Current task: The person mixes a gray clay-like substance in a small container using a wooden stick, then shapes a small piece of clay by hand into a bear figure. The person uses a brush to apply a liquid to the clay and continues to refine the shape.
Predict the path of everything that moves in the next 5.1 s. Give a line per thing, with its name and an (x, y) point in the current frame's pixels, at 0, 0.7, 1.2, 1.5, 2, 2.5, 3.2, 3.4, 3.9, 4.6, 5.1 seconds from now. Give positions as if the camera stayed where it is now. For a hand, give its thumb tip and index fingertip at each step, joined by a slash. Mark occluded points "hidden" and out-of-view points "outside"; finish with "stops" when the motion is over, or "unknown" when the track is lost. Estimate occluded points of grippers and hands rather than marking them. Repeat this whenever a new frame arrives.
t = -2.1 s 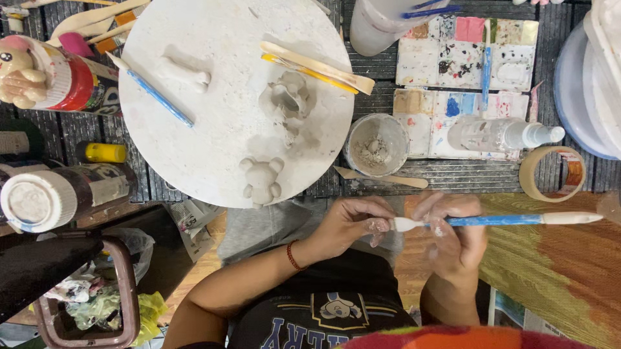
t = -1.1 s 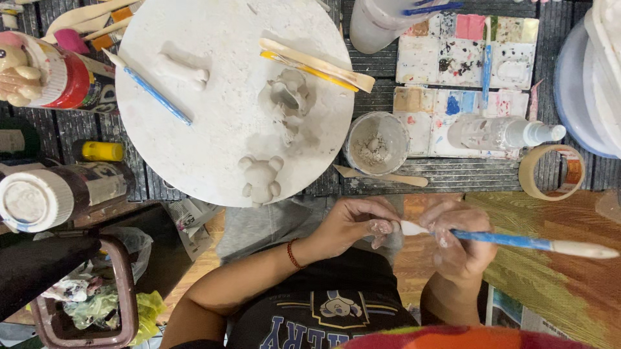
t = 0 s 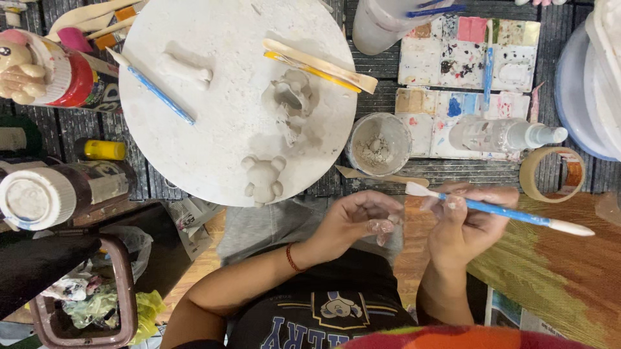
blue sculpting tool with white tips: (497, 209) (448, 167) (398, 167) stops
clear spray bottle: (506, 135) (506, 135) (506, 135) (506, 135) (518, 215) (442, 233) (522, 197) (514, 153) (489, 143) stops
small gray clay ball: (393, 219) (388, 223) (385, 215) (376, 203) (369, 194) (375, 193) (377, 197) (378, 201) (349, 236) (315, 229) (313, 210)
left hand: (384, 228)/(393, 208) (381, 231)/(392, 216) (377, 224)/(385, 208) (374, 214)/(375, 197) (367, 203)/(370, 187) (372, 203)/(377, 185) (373, 206)/(378, 191) (376, 212)/(377, 195) (343, 246)/(342, 230) (307, 239)/(308, 226) (275, 266)/(260, 249)
right hand: (455, 192)/(471, 195) (412, 154)/(418, 152) (435, 223)/(456, 171) (473, 150)/(554, 151) (511, 228)/(591, 162) (420, 228)/(435, 215) (491, 187)/(569, 185) (498, 139)/(581, 145) (454, 230)/(500, 236) (315, 235)/(320, 236) (309, 212)/(321, 208)

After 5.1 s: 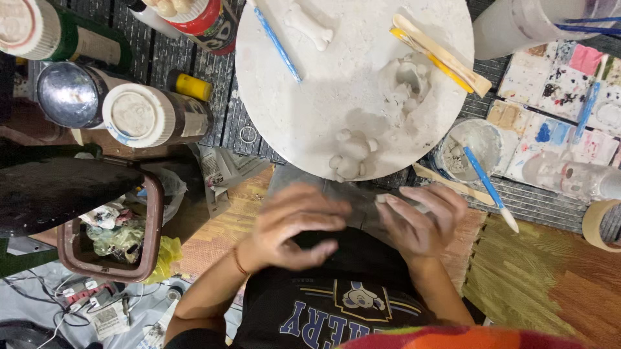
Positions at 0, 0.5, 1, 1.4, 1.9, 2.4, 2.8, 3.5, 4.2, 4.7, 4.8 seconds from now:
small gray clay ball: (380, 199) (347, 186) (350, 182) (362, 180) hidden hidden hidden hidden hidden hidden hidden
gray clay bear figure: (352, 154) (352, 154) (353, 159) (356, 159) (360, 161) (361, 161) (366, 165) (364, 156) (367, 154) (364, 153) (363, 159)
left hand: (341, 242)/(342, 222) (325, 191)/(358, 148) (323, 194)/(362, 152) (326, 195)/(364, 153) (345, 196)/(363, 150) (347, 186)/(364, 150) (348, 190)/(379, 157) (356, 188)/(378, 155) (373, 179)/(381, 153) (371, 175)/(377, 152) (374, 184)/(373, 151)
right hand: (373, 200)/(392, 199) (346, 192)/(353, 191) (348, 188)/(354, 184) (350, 186)/(365, 183) (357, 185)/(380, 177) (361, 182)/(383, 175) (373, 191)/(388, 180) (365, 194)/(383, 178) (381, 194)/(386, 174) (385, 193)/(390, 172) (384, 192)/(401, 168)

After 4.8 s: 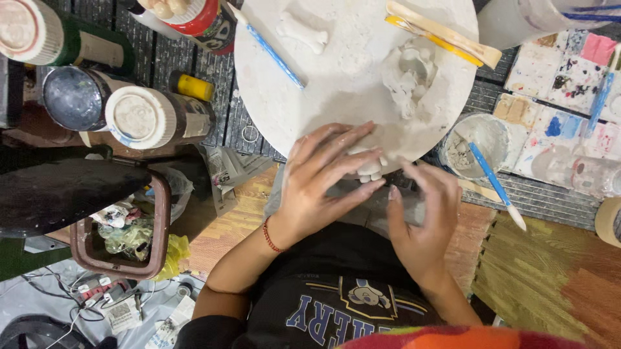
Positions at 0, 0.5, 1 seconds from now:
gray clay bear figure: (368, 158) (392, 190) (419, 171)
left hand: (380, 184)/(378, 151) (379, 243)/(395, 154) (405, 218)/(427, 144)
right hand: (390, 191)/(407, 167) (373, 201)/(395, 170) (409, 184)/(419, 166)

